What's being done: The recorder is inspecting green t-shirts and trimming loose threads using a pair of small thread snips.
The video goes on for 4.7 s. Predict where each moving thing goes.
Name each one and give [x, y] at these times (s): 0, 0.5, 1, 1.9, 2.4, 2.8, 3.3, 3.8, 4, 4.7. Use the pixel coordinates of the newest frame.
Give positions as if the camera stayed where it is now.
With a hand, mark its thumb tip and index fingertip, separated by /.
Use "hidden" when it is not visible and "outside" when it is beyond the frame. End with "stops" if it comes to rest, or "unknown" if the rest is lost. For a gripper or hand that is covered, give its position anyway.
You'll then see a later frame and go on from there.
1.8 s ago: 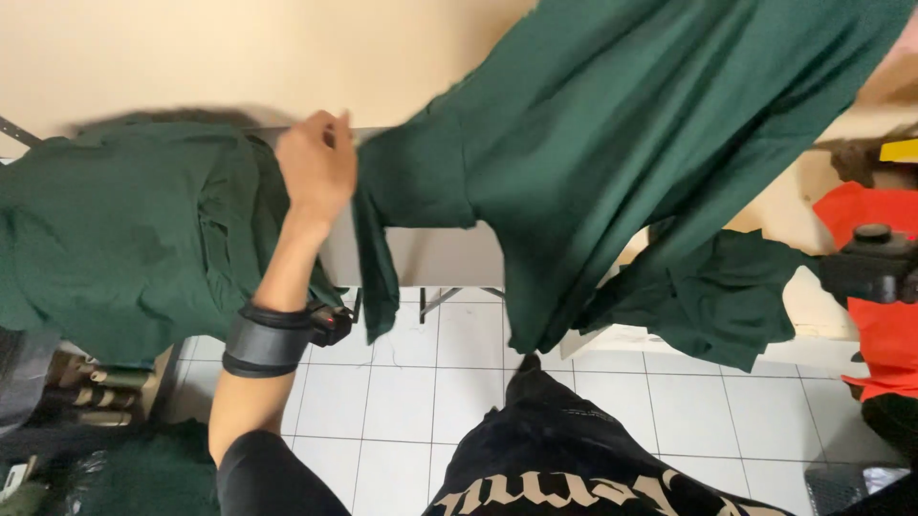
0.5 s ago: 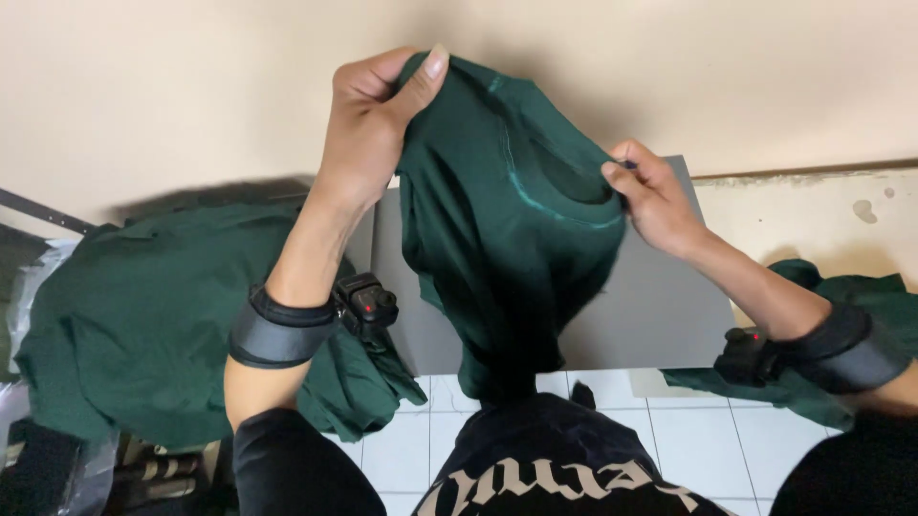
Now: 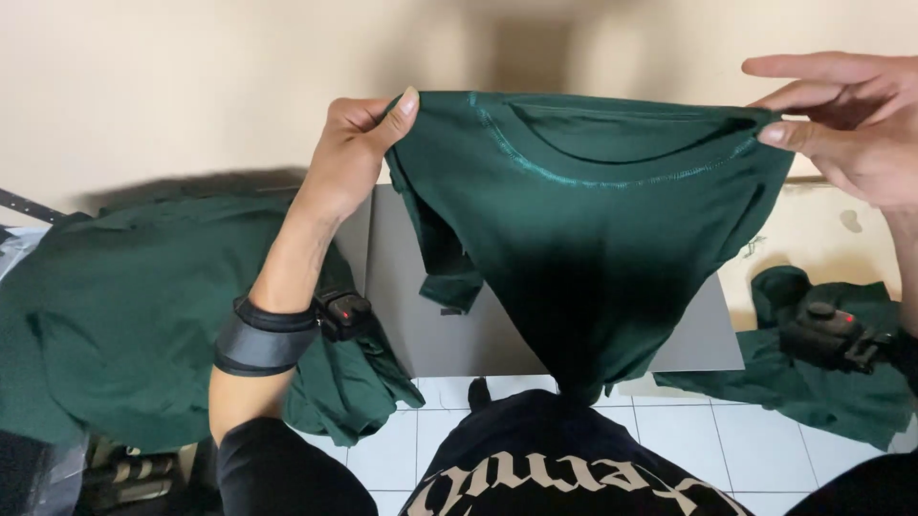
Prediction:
dark green long-sleeved t-shirt: [581, 229] [588, 243] [535, 327] [555, 335] [552, 328] [546, 303] [613, 221] [595, 213] [602, 187] [591, 219]
blue thread snips: hidden hidden [634, 181] [634, 181] [618, 213] [597, 221] [710, 75] [695, 156] [740, 181] [762, 75]
left hand: [411, 101]/[400, 151] [429, 136]/[435, 142] [460, 293]/[451, 290] [524, 278]/[518, 272] [513, 274]/[513, 268] [533, 212]/[536, 207] [577, 39]/[584, 6] [594, 107]/[605, 84] [594, 117]/[608, 104] [624, 173]/[615, 123]
right hand: [765, 128]/[751, 73] [753, 139]/[749, 96] [590, 259]/[591, 262] [637, 209]/[651, 197] [618, 238]/[616, 226] [572, 253]/[580, 248] [642, 88]/[644, 75] [618, 173]/[635, 157] [630, 168]/[654, 128] [662, 126]/[638, 144]

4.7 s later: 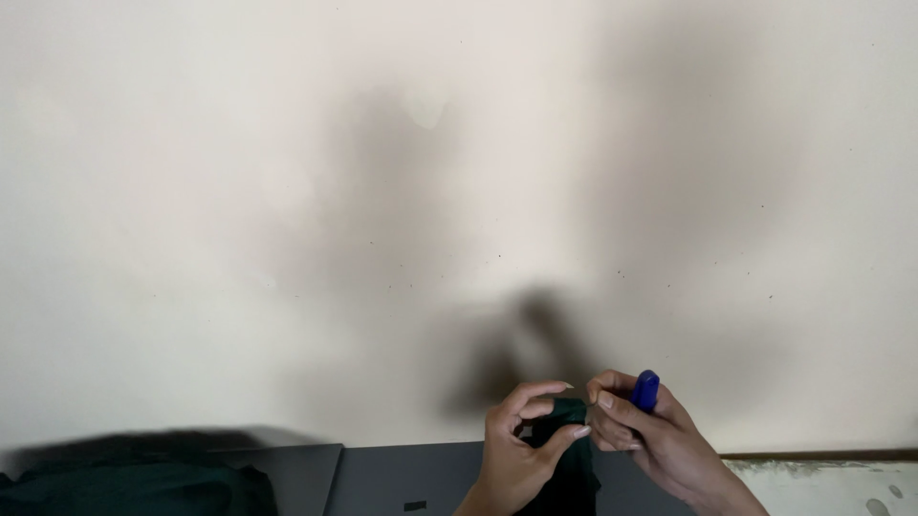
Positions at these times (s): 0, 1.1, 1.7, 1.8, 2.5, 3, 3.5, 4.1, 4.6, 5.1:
dark green long-sleeved t-shirt: [567, 473] [545, 494] [565, 475] [566, 476] [559, 491] [553, 494] [553, 494] [552, 499] [554, 506] [559, 514]
blue thread snips: [644, 396] [639, 406] [673, 424] [668, 429] [637, 397] [616, 406] [610, 409] [608, 413] [606, 415] [632, 411]
left hand: [586, 427]/[569, 384] [572, 403]/[575, 376] [561, 392]/[561, 395] [558, 391]/[558, 394] [560, 405]/[564, 410] [559, 402]/[561, 404] [556, 398]/[553, 404] [558, 399]/[553, 406] [561, 404]/[556, 413] [554, 399]/[551, 407]
right hand: [606, 386]/[592, 400] [587, 393]/[586, 393] [675, 359]/[635, 384] [663, 362]/[634, 388] [636, 378]/[606, 340] [612, 378]/[585, 340] [609, 377]/[585, 353] [602, 386]/[581, 363] [602, 392]/[577, 361] [621, 384]/[589, 357]

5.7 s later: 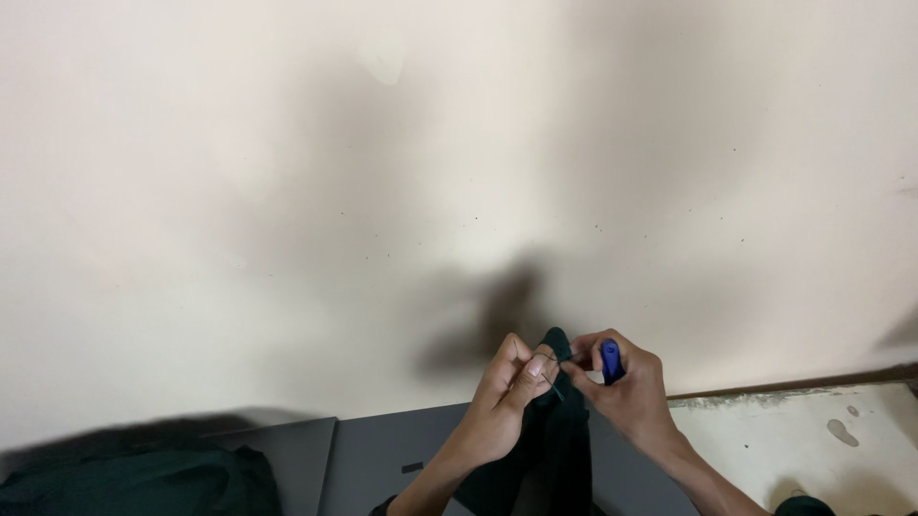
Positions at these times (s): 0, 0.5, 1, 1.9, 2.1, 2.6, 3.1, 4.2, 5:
dark green long-sleeved t-shirt: [555, 447] [549, 447] [549, 459] [547, 488] [548, 487] [546, 501] [550, 512] [553, 514] [552, 504]
blue thread snips: [612, 364] [618, 363] [598, 376] [580, 394] [583, 402] [596, 405] [575, 439] [601, 448] [624, 429]
right hand: [559, 372]/[592, 371] [582, 361]/[607, 359] [558, 373]/[584, 376] [545, 394]/[573, 398] [546, 395]/[575, 399] [555, 436]/[594, 416] [528, 465]/[548, 440] [559, 438]/[588, 444] [584, 421]/[607, 430]

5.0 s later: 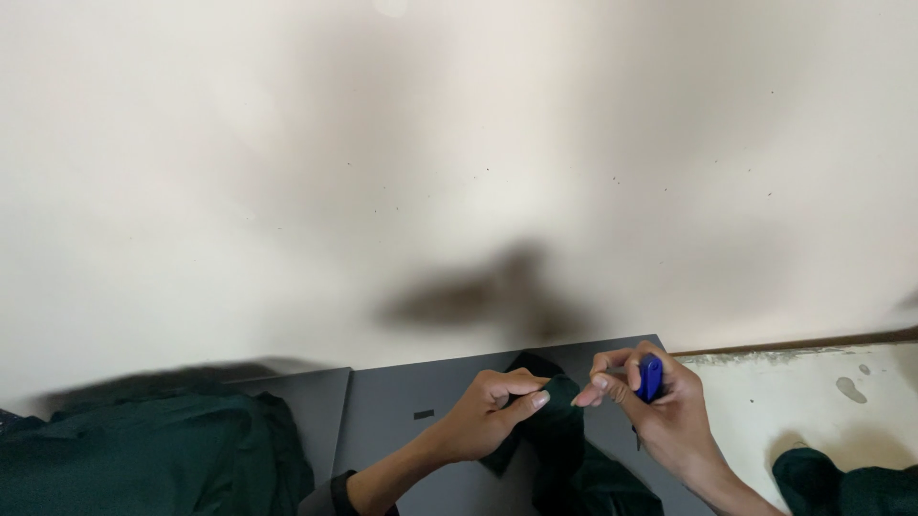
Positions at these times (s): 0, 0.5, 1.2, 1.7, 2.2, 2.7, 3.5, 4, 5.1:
dark green long-sleeved t-shirt: [567, 456] [566, 459] [562, 465] [567, 465] [561, 461] [562, 460] [559, 456] [556, 451] [557, 420]
blue thread snips: [648, 387] [688, 368] [616, 394] [621, 368] [595, 387] [572, 392] [572, 394] [576, 395] [602, 306]
left hand: [542, 397]/[561, 395] [531, 388]/[539, 407] [535, 409]/[559, 384] [547, 392]/[558, 390] [523, 368]/[535, 374] [522, 363]/[533, 370] [540, 373]/[547, 379] [542, 372]/[549, 380] unknown
right hand: [605, 377]/[629, 387] [647, 340]/[679, 364] [577, 409]/[610, 411] [630, 333]/[620, 343] [589, 396]/[598, 383] [569, 402]/[556, 373] [549, 409]/[540, 377] [549, 406]/[545, 383] [574, 292]/[575, 299]

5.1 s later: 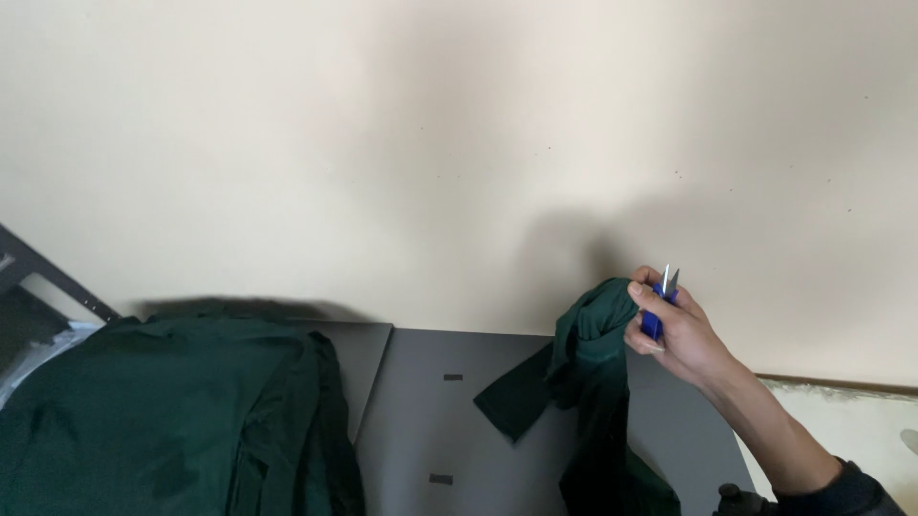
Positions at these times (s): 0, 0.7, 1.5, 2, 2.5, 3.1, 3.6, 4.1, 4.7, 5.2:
dark green long-sleeved t-shirt: [591, 401] [591, 373] [603, 355] [605, 340] [611, 353] [589, 375] [586, 387] [570, 376] [554, 348] [554, 373]
blue thread snips: [660, 304] [750, 248] [802, 194] [861, 151] [876, 161] [675, 177] [669, 214] [671, 386] [705, 502] outside
right hand: [635, 285]/[634, 292] [720, 219]/[713, 231] [734, 241]/[741, 207] [792, 165]/[801, 168] [783, 199]/[831, 205] [629, 183]/[653, 205] [622, 211]/[662, 216] [610, 407]/[589, 332] [654, 496]/[640, 470] outside/[693, 490]

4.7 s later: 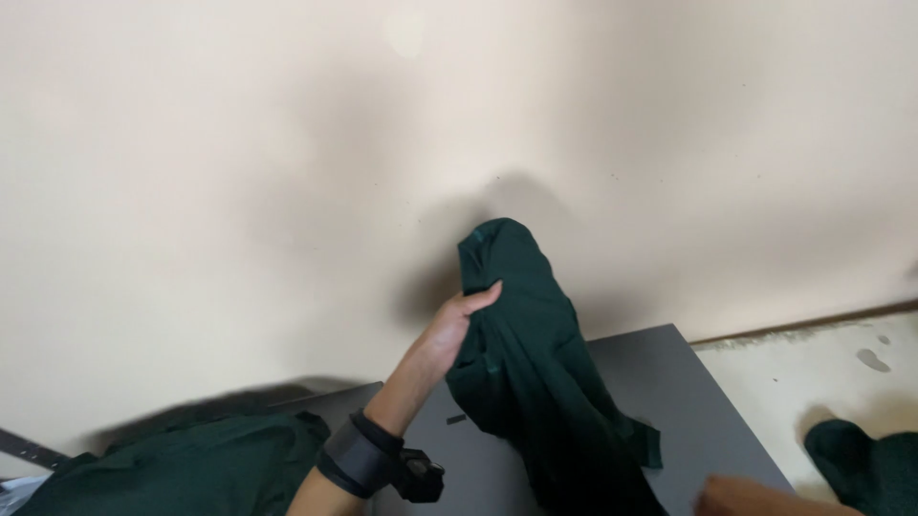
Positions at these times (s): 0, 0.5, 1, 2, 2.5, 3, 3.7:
dark green long-sleeved t-shirt: [538, 373] [545, 395] [564, 346] [603, 411] [617, 487] [637, 460] [631, 486]
blue thread snips: [716, 474] outside [699, 269] [742, 204] [646, 433] [677, 297] [697, 295]
left hand: [497, 284]/[514, 291] [512, 291]/[521, 277] [521, 248]/[525, 213] [519, 361]/[518, 334] [580, 344]/[586, 307] [579, 324]/[583, 292] [614, 351]/[617, 324]
right hand: [677, 490]/[655, 468] outside/[710, 474] [687, 280]/[676, 293] [698, 191]/[712, 222] [645, 414]/[598, 422] [638, 324]/[640, 253] [672, 321]/[628, 250]

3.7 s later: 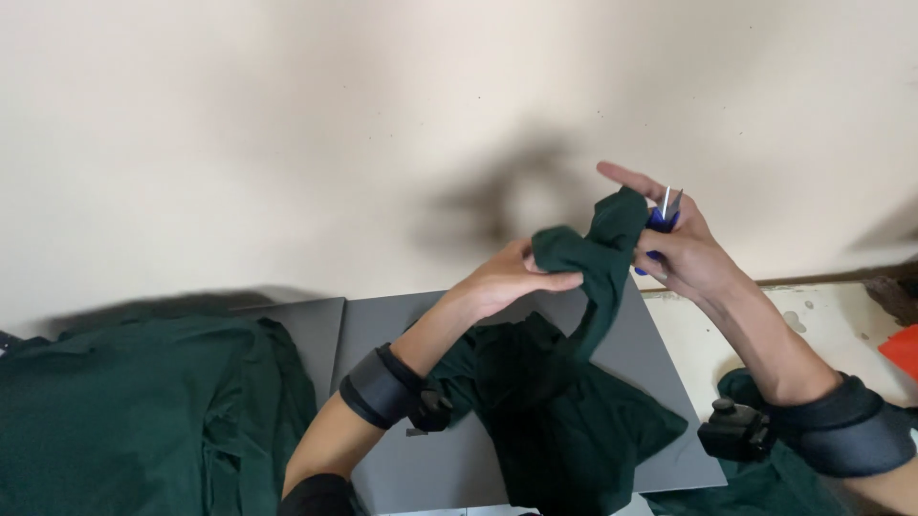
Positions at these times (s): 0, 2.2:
dark green long-sleeved t-shirt: [559, 394] [542, 412]
blue thread snips: [663, 225] [638, 112]
left hand: [570, 272]/[578, 247] [553, 326]/[571, 300]
right hand: [632, 249]/[605, 169] [545, 99]/[517, 90]

